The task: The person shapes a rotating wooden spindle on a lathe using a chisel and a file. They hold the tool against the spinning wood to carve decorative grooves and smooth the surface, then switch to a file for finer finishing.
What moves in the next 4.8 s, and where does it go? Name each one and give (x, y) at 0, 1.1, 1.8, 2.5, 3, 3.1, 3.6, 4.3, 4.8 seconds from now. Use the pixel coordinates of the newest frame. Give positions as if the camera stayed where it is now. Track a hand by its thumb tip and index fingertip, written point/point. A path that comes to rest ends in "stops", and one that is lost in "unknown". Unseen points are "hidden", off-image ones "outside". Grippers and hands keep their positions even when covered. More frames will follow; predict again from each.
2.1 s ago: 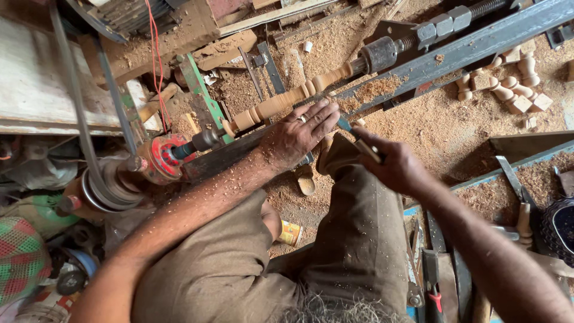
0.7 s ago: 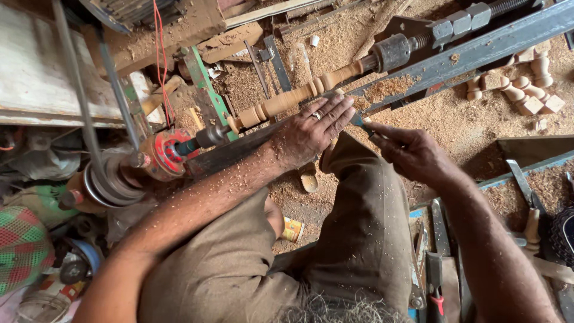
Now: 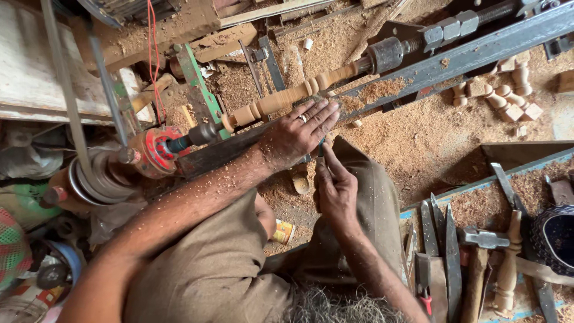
blue-bladed turning chisel: (321, 154) (373, 136) (349, 147) (345, 148) (370, 135) (375, 131) (375, 139) (428, 234) (415, 244)
turned wooden spindle: (289, 96) (289, 96) (289, 96) (289, 96) (289, 96) (289, 96) (289, 96) (302, 86) (296, 80)
left hand: (323, 127)/(336, 111) (325, 134)/(356, 109) (337, 123)/(348, 111) (337, 122)/(351, 110) (338, 122)/(357, 107) (339, 120)/(358, 105) (336, 131)/(355, 116) (347, 75)/(334, 79) (341, 76)/(328, 74)
right hand: (321, 164)/(323, 143) (375, 145)/(368, 127) (348, 158)/(346, 136) (340, 163)/(344, 139) (375, 148)/(368, 128) (380, 143)/(371, 125) (380, 156)/(373, 130) (420, 247)/(437, 226) (411, 262)/(428, 248)

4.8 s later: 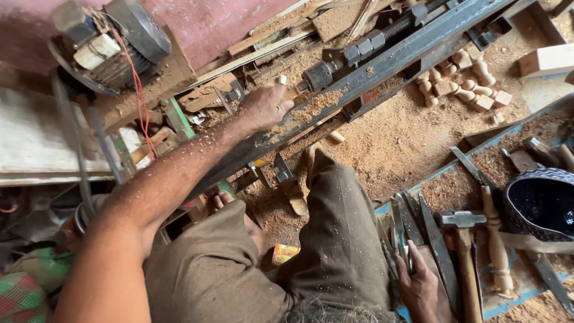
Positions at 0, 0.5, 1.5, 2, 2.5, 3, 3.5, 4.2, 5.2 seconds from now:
turned wooden spindle: (256, 111) (251, 113) hidden hidden (247, 128) (261, 108) (255, 117) (255, 114) (260, 132)
left hand: (292, 101)/(282, 101) (285, 106)/(275, 106) outside outside unknown
right hand: (399, 258)/(413, 241) (416, 266)/(427, 252) (311, 204)/(304, 193) (317, 198)/(311, 189) (320, 212)/(319, 203) (319, 192)/(318, 187) (319, 188)/(318, 183) (321, 192)/(320, 186) (403, 13)/(423, 1)

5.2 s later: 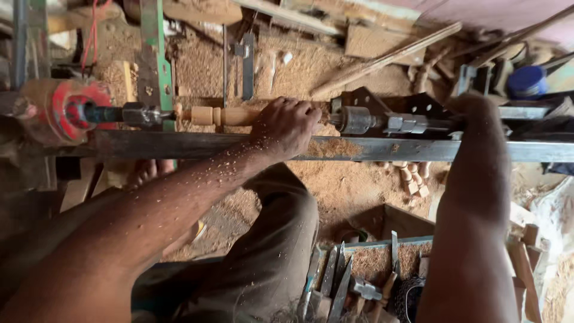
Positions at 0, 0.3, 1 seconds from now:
left hand: (318, 118)/(314, 113) (314, 126)/(311, 117) (310, 111)/(306, 101)
right hand: (442, 105)/(462, 109) (455, 79)/(462, 100) (510, 121)/(509, 135)

